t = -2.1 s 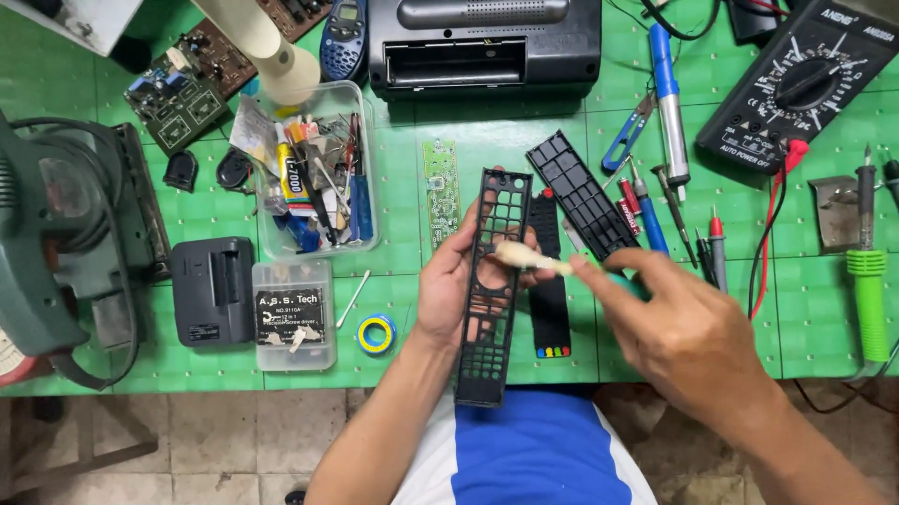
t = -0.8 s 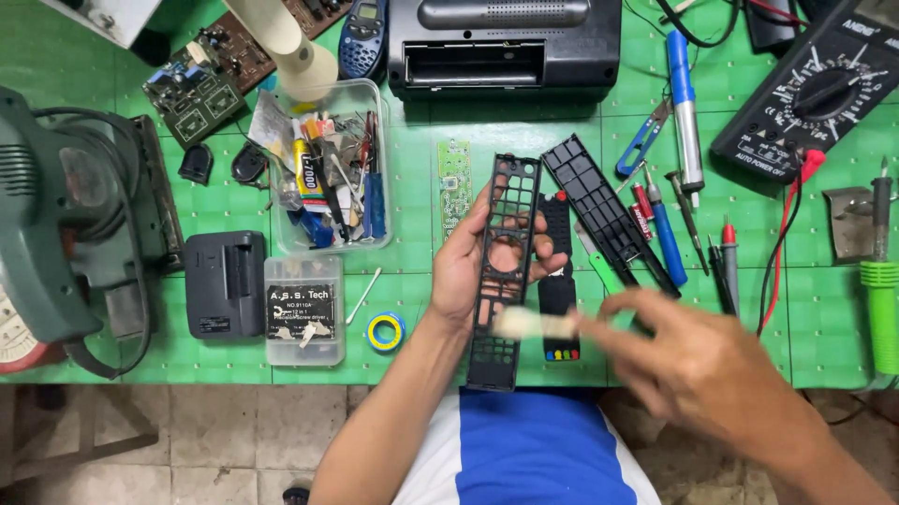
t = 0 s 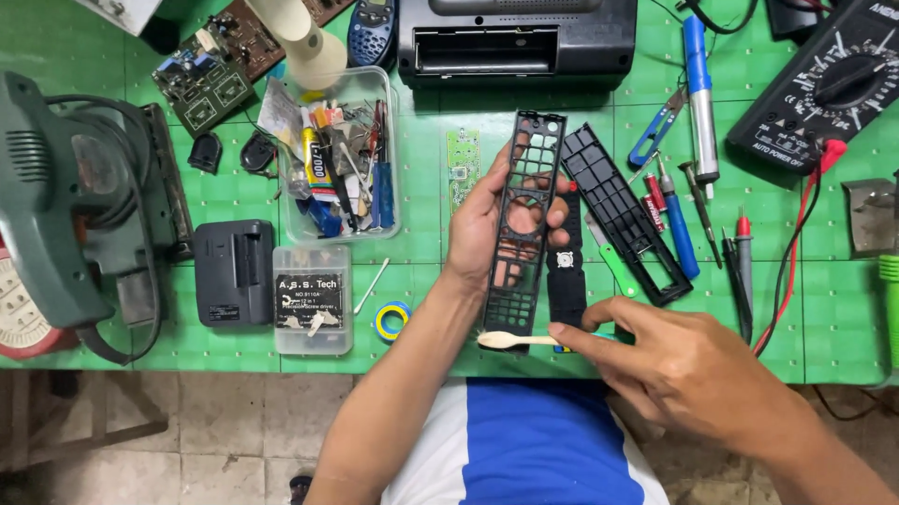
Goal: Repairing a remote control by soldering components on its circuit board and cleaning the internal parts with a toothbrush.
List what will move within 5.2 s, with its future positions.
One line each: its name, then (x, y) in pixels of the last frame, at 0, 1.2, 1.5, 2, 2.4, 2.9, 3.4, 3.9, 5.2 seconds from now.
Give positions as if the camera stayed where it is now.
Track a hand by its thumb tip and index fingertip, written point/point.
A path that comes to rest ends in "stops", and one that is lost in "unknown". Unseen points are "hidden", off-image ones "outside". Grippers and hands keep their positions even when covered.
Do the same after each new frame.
black remote front shell with button holes: (523, 233) (524, 241) (529, 249) (523, 242) (525, 247) (525, 250) (530, 258) (530, 269) (532, 276)
white and green toothbrush: (573, 341) (574, 334) (582, 309) (605, 336) (606, 356) (593, 334) (585, 324) (602, 272) (630, 284)
left hand: (510, 168)/(533, 131) (508, 174)/(532, 140) (518, 178)/(557, 169) (508, 181)/(528, 138) (511, 183)/(533, 143) (510, 185)/(533, 154) (516, 190)/(545, 170) (523, 194)/(558, 185) (520, 216)/(543, 176)
right hand: (609, 352)/(556, 332) (609, 341)/(564, 312) (615, 319)/(571, 299) (640, 351)/(593, 324) (644, 358)/(596, 338) (628, 341)/(583, 315) (621, 326)/(580, 299) (631, 292)/(594, 258) (667, 297)/(622, 270)

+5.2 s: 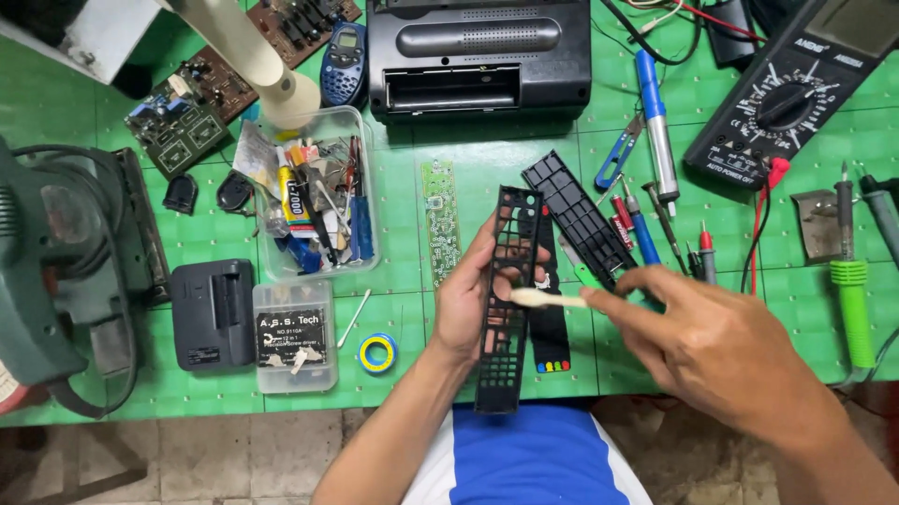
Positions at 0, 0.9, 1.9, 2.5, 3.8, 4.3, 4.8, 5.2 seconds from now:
black remote front shell with button holes: (508, 300) (509, 321) (527, 312) (522, 299) (499, 270) (467, 296) (480, 316) (503, 297)
white and green toothbrush: (600, 304) (620, 224) (636, 244) (621, 233) (610, 263) (581, 298) (573, 292) (651, 297)
black rubber keypad with colored buttons: (546, 286) (546, 286) (546, 286) (546, 286) (546, 286) (546, 286) (546, 286) (569, 309)
left hand: (492, 243)/(512, 203) (503, 251)/(529, 216) (566, 277)/(529, 240) (556, 256)/(531, 228) (518, 216)/(506, 194) (450, 234)/(481, 227) (465, 258)/(438, 215) (495, 248)/(471, 195)
right hand: (636, 315)/(591, 292) (640, 233)/(610, 212) (648, 273)/(630, 240) (642, 248)/(611, 222) (631, 281)/(613, 254) (557, 314)/(588, 300) (554, 310)/(576, 311) (599, 318)/(614, 329)

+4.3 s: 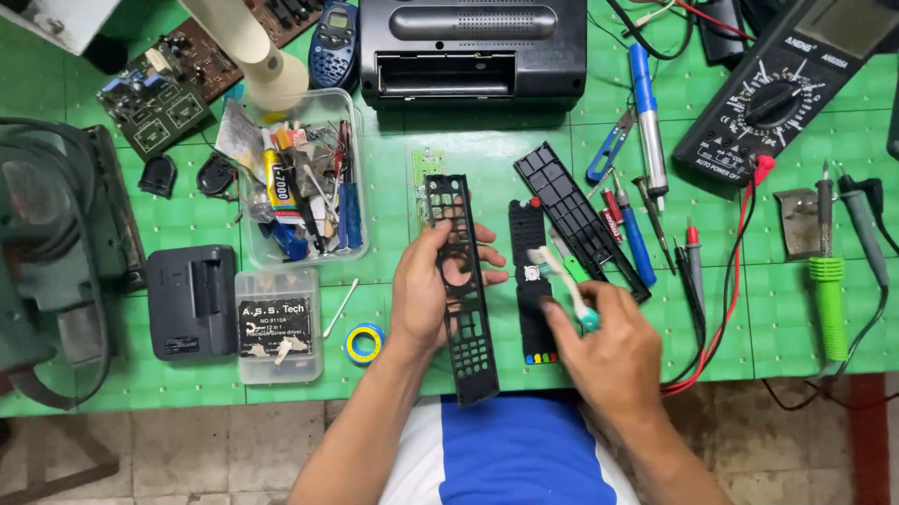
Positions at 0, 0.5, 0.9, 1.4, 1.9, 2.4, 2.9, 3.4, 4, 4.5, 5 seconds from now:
black remote front shell with button holes: (461, 288) (475, 307) (498, 289) (505, 282) stops
white and green toothbrush: (573, 292) (564, 286) (642, 292) (665, 297) (631, 321) (627, 328) (601, 309) (613, 245) (604, 258) (618, 230) (601, 260)
black rubber keypad with colored buttons: (534, 282) (534, 282) (567, 299) (577, 297) (540, 309) (538, 316) (520, 305) (519, 319) (506, 319) (496, 305) (494, 299)
left hand: (444, 224)/(476, 219) (459, 249)/(433, 205) (489, 240)/(466, 185) (507, 238)/(478, 198) (512, 252)/(520, 227) (534, 262)/(546, 227) (526, 249)/(541, 216) (529, 257)/(547, 237) (521, 254)/(543, 237) (525, 271)/(544, 226) (519, 264)/(534, 223)
right hand: (549, 307)/(579, 294) (546, 303)/(567, 305) (590, 312)/(604, 323) (606, 318)/(623, 326) (568, 342)/(591, 344) (563, 349)/(587, 353) (567, 330)/(574, 309) (623, 266)/(596, 241) (615, 267)/(598, 240) (624, 245)/(620, 217) (608, 268)/(604, 248)

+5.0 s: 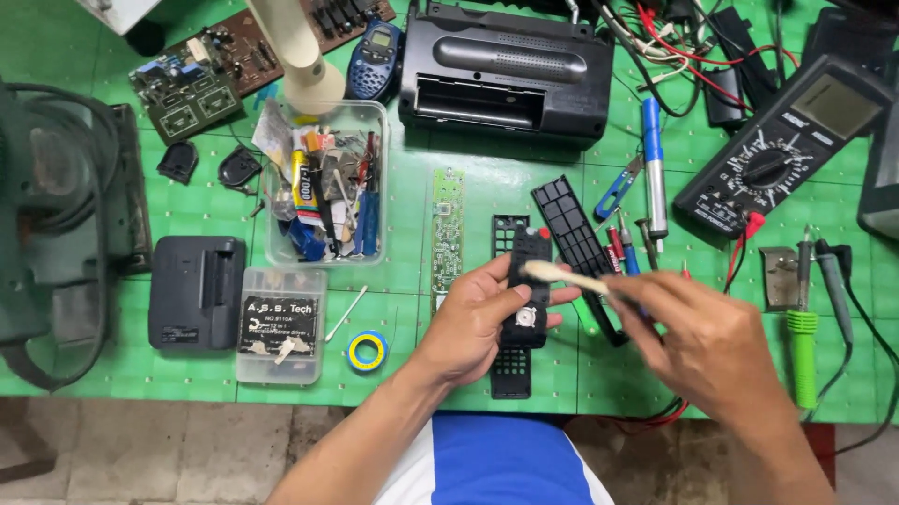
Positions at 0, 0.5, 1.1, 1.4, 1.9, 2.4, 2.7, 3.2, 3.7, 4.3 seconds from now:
white and green toothbrush: (612, 292) (626, 269) (620, 277) (613, 284) (599, 304) (601, 295) (600, 299) (618, 272) (595, 310) (613, 293)
black rubber keypad with colored buttons: (525, 318) (533, 292) (527, 304) (523, 296) (520, 288) (524, 281) (524, 278) (522, 268) (514, 261) (506, 254)
left hand: (535, 288)/(551, 251) (546, 308)/(560, 253) (542, 291)/(559, 270) (539, 314)/(552, 263) (536, 309)/(552, 270) (536, 301)/(549, 256) (534, 297)/(546, 256) (522, 306)/(546, 236) (515, 305)/(535, 228) (516, 290)/(528, 216)
right hand: (619, 300)/(617, 281) (629, 275)/(622, 260) (622, 288)/(622, 270) (612, 296)/(605, 276) (608, 311)/(606, 287) (607, 305)/(603, 284) (606, 302)/(602, 284) (620, 287)/(617, 268) (599, 324)/(593, 299) (612, 312)/(607, 293)

